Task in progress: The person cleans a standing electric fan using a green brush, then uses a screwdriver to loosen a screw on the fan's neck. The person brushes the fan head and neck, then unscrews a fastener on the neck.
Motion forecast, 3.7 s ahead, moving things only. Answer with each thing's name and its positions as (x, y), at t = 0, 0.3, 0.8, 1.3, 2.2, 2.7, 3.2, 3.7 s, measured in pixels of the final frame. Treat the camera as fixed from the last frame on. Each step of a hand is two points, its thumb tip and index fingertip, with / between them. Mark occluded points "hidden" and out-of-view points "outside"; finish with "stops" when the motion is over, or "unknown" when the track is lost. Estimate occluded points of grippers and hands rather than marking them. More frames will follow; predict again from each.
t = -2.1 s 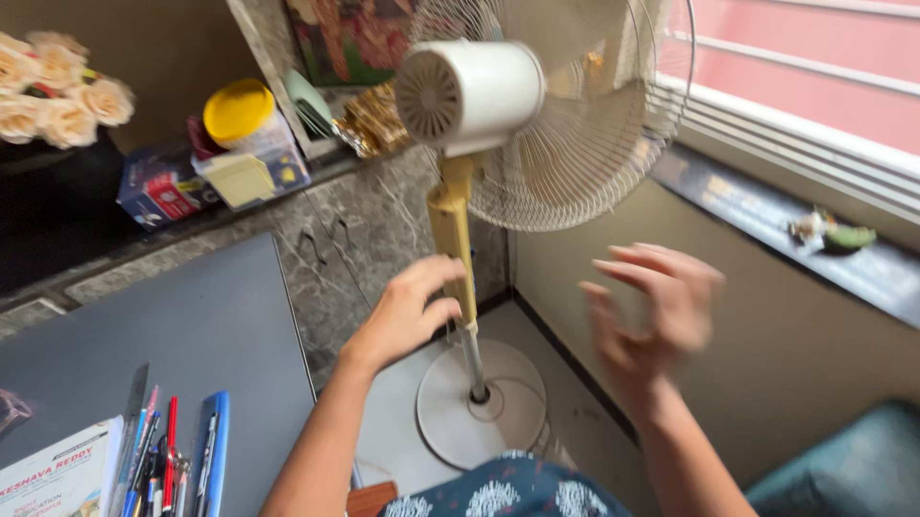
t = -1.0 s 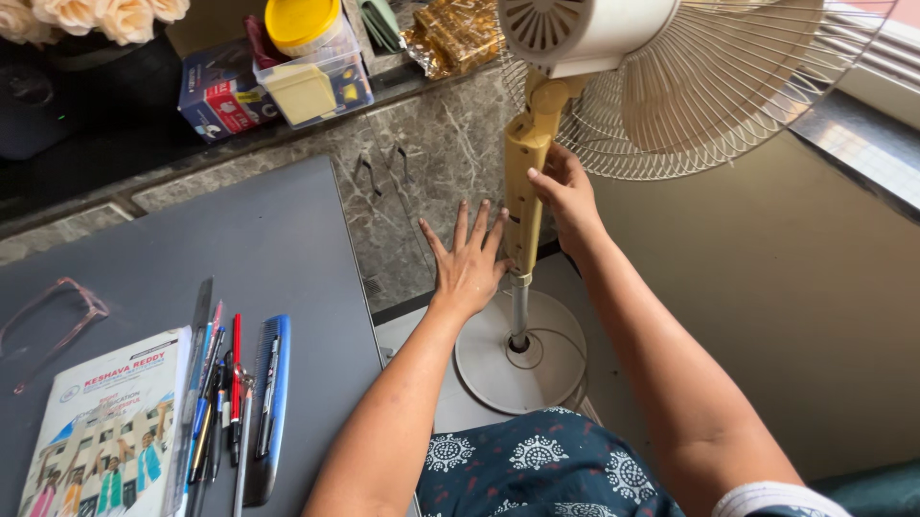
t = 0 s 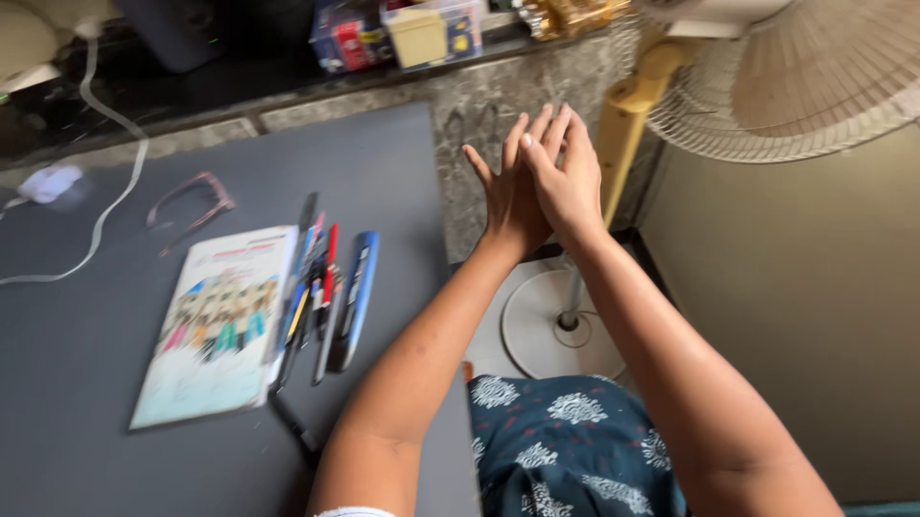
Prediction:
green hand brush: hidden outside outside outside outside (19, 262) (336, 124) (445, 38)
green-handled screwdriver: hidden outside outside outside outside (91, 321) (369, 216) hidden
left hand: (574, 171)/(561, 113) (385, 220)/(371, 170) (53, 295)/(8, 288) (53, 272)/outside (88, 347)/(58, 346) (90, 332)/(83, 306) (355, 243)/(361, 212) (434, 178)/(443, 139)
right hand: (526, 140)/(559, 109) (384, 173)/(399, 177) (208, 325)/(191, 280) (250, 387)/(193, 328) (228, 384)/(196, 333) (333, 280)/(329, 232) (377, 203)/(375, 201) (429, 179)/(415, 187)

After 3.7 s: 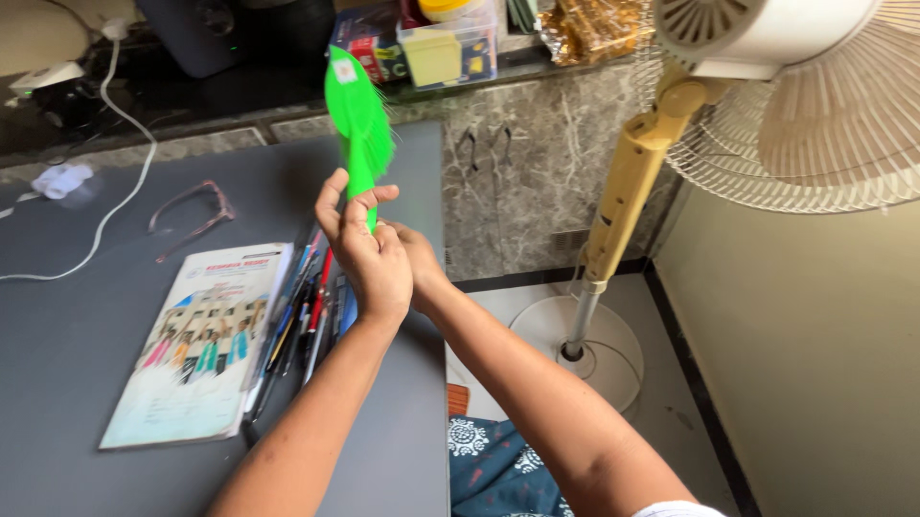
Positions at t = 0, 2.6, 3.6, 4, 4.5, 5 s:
green hand brush: (359, 126) (774, 118) outside (825, 95) (731, 150) (660, 300)
white and cream pedestal fan: (673, 108) hidden (759, 89) (754, 96) (754, 91) (731, 104)
right hand: (381, 229)/(369, 236) (724, 232)/(743, 210) (885, 247)/outside (722, 230)/(753, 209) (709, 254)/(724, 221) (664, 337)/(657, 308)

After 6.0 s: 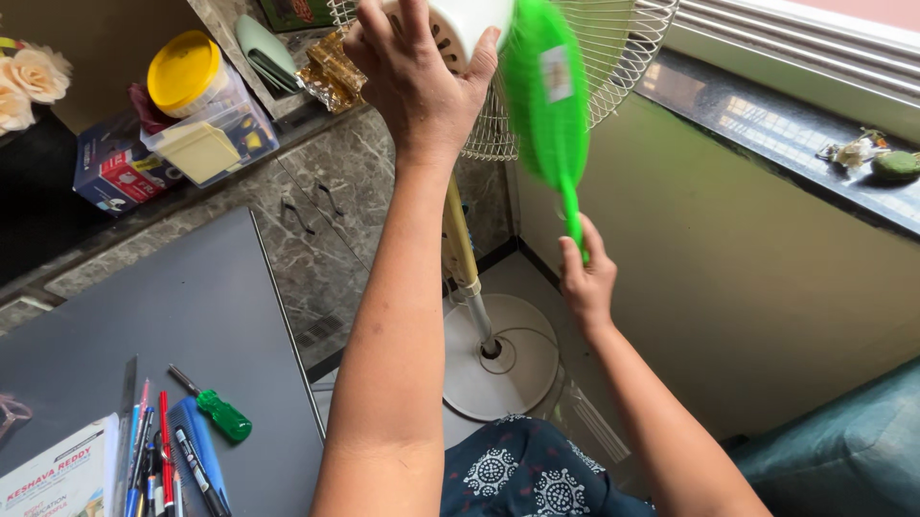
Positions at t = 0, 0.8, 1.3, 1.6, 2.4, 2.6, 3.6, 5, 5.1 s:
green hand brush: (552, 112) outside outside outside outside outside outside outside outside
left hand: (492, 32)/outside (493, 49)/outside (486, 47)/outside (488, 52)/outside (489, 53)/outside (487, 53)/outside (484, 50)/outside (494, 53)/outside (492, 51)/outside
right hand: (565, 251)/(577, 225) (556, 45)/outside outside (657, 10)/outside (760, 34)/outside (680, 94)/(685, 71) (731, 31)/outside (714, 54)/(736, 15) (765, 9)/outside

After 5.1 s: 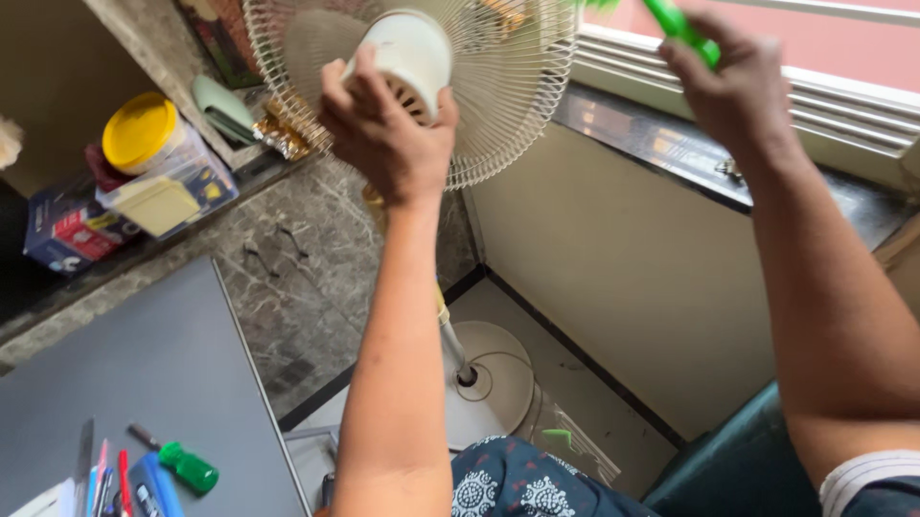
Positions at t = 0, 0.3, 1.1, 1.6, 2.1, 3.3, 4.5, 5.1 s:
green hand brush: (664, 17) (614, 42) (528, 84) (638, 99) (532, 168) (475, 191) (96, 181) (331, 237)
white and cream pedestal fan: (446, 144) (408, 148) (451, 147) (462, 145) (458, 145) (456, 132) (386, 168) (419, 138)
left hand: (441, 88)/(369, 45) (461, 89)/(388, 45) (451, 89)/(378, 45) (453, 87)/(387, 38) (454, 86)/(386, 40) (459, 79)/(380, 37) (276, 220)/(303, 212) (360, 259)/(365, 261)

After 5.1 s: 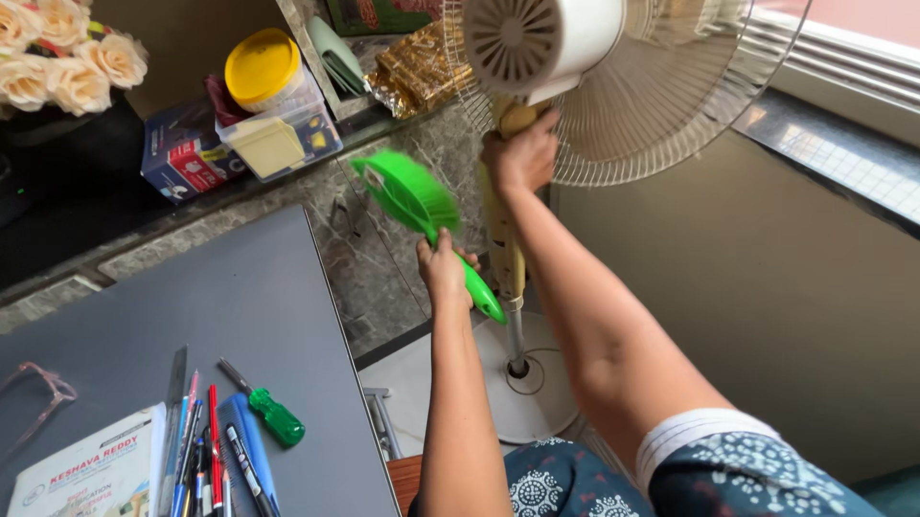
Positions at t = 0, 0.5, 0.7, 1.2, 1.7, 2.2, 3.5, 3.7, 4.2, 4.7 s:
green hand brush: (417, 204) (474, 82) (539, 43) (351, 147) outside (393, 170) (464, 158) (454, 163) (439, 85) (362, 192)
white and cream pedestal fan: (525, 115) (556, 131) (569, 146) (566, 152) (570, 155) (558, 152) (567, 153) stops
left hand: (443, 231)/(446, 233) (481, 179)/(465, 151) (517, 137)/(501, 100) (398, 223)/(379, 203) (419, 22)/outside (372, 221)/(379, 226) (468, 254)/(449, 229) (470, 260)/(452, 240) (453, 204)/(434, 172) (388, 235)/(378, 224)
right hand: (489, 134)/(548, 114) (525, 158)/(572, 123) (537, 173)/(584, 134) (537, 179)/(577, 129) (539, 185)/(577, 133) (529, 180)/(569, 128) (539, 181)/(593, 122) stops

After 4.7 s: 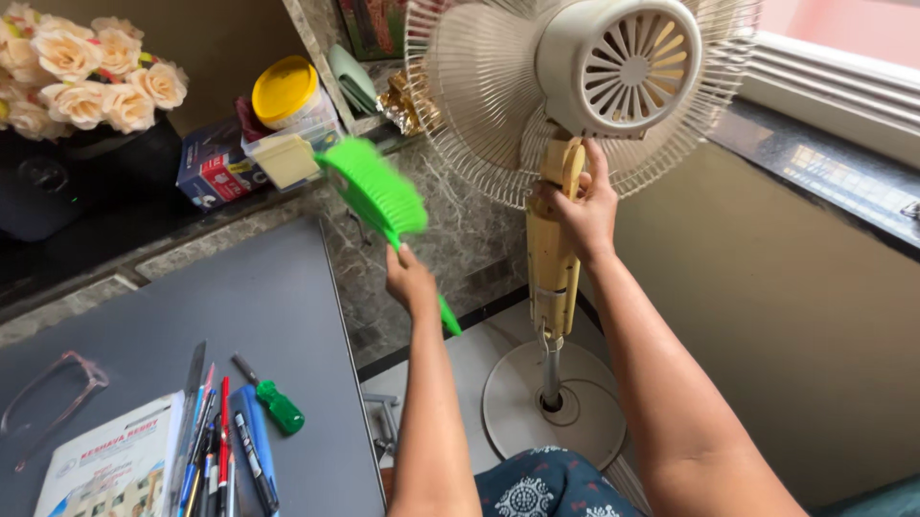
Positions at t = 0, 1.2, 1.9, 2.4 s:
green hand brush: (378, 197) (496, 165) (506, 162) (388, 240)
left hand: (401, 237)/(392, 227) (489, 256)/(483, 233) (477, 248)/(474, 225) (442, 299)/(453, 297)
right hand: (539, 188)/(588, 133) (550, 177)/(579, 138) (560, 178)/(597, 145) (553, 278)/(560, 265)

